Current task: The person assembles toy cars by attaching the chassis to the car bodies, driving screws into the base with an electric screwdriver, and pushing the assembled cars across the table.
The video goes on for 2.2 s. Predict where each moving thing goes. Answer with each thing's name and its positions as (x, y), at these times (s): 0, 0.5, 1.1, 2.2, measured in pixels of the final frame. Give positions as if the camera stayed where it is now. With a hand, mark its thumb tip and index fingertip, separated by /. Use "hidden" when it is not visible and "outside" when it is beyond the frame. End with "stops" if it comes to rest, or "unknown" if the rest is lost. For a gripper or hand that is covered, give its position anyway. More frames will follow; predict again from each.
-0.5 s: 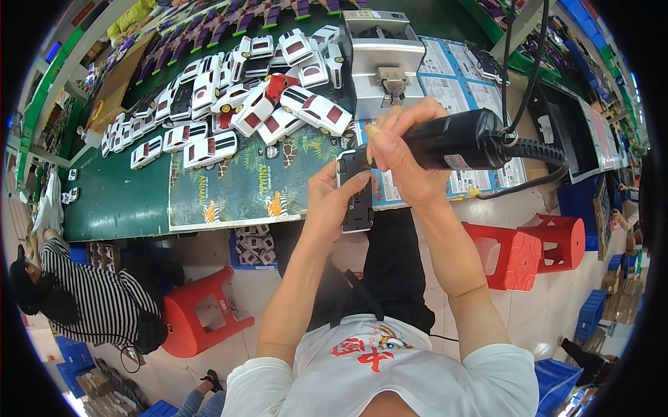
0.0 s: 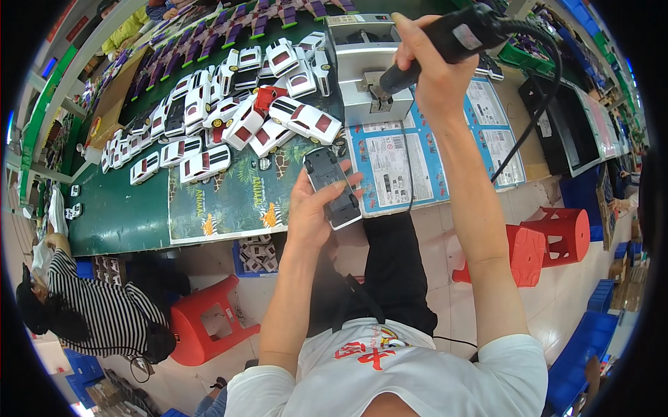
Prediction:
white toy car with black chassis: (332, 188) (328, 185) (326, 184) (267, 192)
black electric screwdriver: (438, 48) (455, 110) (425, 178) (490, 157)
left hand: (342, 186)/(333, 160) (340, 187)/(327, 160) (335, 185)/(324, 157) (263, 211)/(273, 174)
right hand: (401, 27)/(405, 31) (421, 91)/(421, 97) (350, 197)/(372, 185) (480, 136)/(481, 136)

